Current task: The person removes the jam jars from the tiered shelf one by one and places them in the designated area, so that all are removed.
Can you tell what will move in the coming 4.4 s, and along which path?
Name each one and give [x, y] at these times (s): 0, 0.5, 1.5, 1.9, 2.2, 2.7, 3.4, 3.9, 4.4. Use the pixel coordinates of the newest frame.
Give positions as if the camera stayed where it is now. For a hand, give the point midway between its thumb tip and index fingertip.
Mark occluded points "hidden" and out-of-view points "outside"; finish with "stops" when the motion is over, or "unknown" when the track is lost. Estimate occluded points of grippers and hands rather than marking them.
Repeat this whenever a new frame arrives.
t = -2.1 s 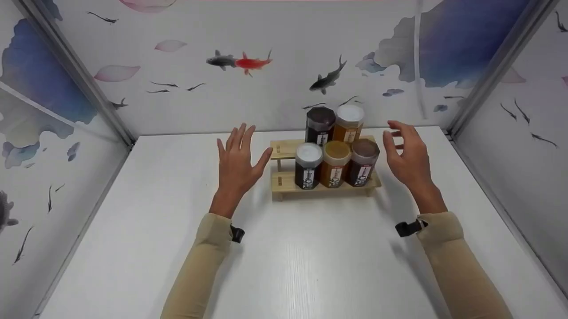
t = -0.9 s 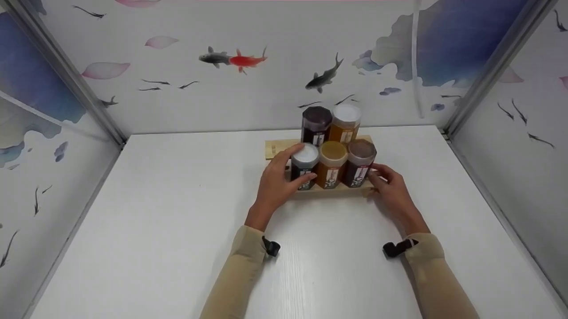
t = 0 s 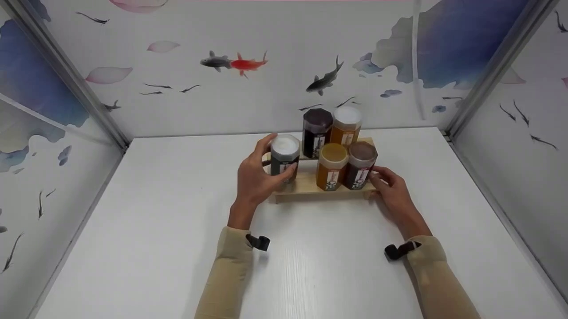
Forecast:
dark jam jar with white lid: [285, 158] [249, 155] [252, 160] stops
left hand: [290, 151] [253, 145] [254, 154] [254, 154] [260, 145] [320, 159] [335, 171] stops

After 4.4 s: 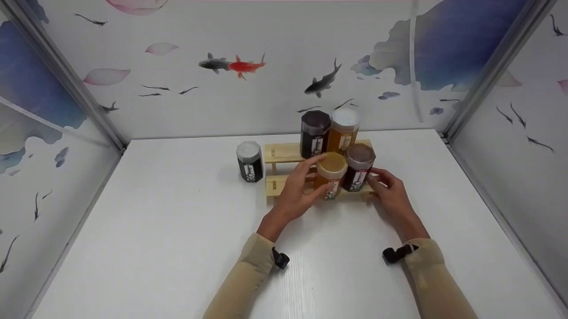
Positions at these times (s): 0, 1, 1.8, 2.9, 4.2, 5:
orange jam jar with yellow lid: [329, 175] [278, 162] [214, 151] [225, 163] stops
left hand: [333, 172] [279, 155] [211, 144] [228, 157] [235, 151] [338, 171]

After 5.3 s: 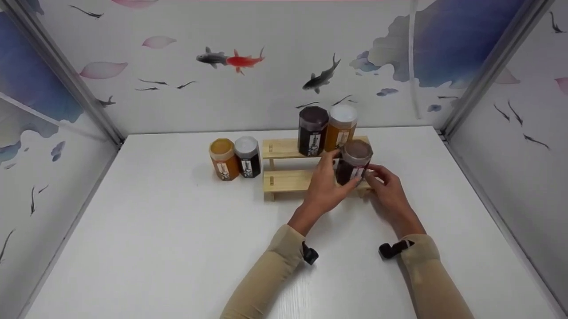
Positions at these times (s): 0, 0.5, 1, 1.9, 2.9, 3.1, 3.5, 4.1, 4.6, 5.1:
dark red jam jar with brown lid: [354, 163] [355, 163] [348, 168] [293, 141] [249, 173] [250, 175] stops
left hand: [353, 165] [357, 163] [349, 167] [296, 140] [253, 170] [254, 172] [256, 172] [256, 173] [256, 175] [268, 156]

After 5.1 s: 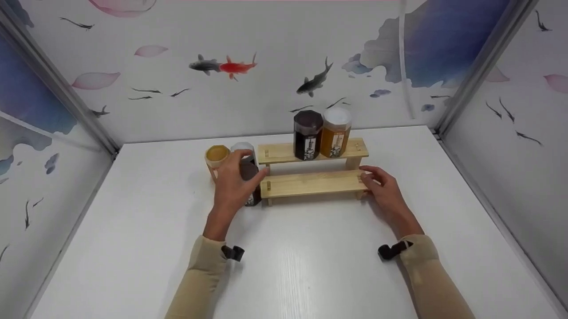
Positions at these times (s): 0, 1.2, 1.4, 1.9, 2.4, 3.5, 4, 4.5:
dark purple jam jar with dark lid: [307, 135] [301, 141] [295, 146] [265, 150] [224, 152] [217, 180] [219, 185] [220, 186]
left hand: [264, 162] [307, 143] [300, 147] [273, 151] [233, 155] [226, 181] [226, 186] [227, 178]

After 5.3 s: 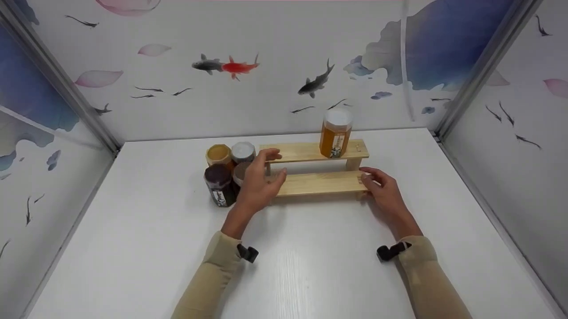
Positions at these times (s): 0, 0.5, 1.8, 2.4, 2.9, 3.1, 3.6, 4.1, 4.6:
amber jam jar with white lid: [335, 133] [335, 133] [326, 147] [302, 157] [254, 150] [230, 148] [189, 155] [178, 163] [189, 183]
left hand: [287, 161] [324, 148] [331, 147] [307, 159] [259, 150] [237, 149] [194, 153] [183, 161] [194, 182]

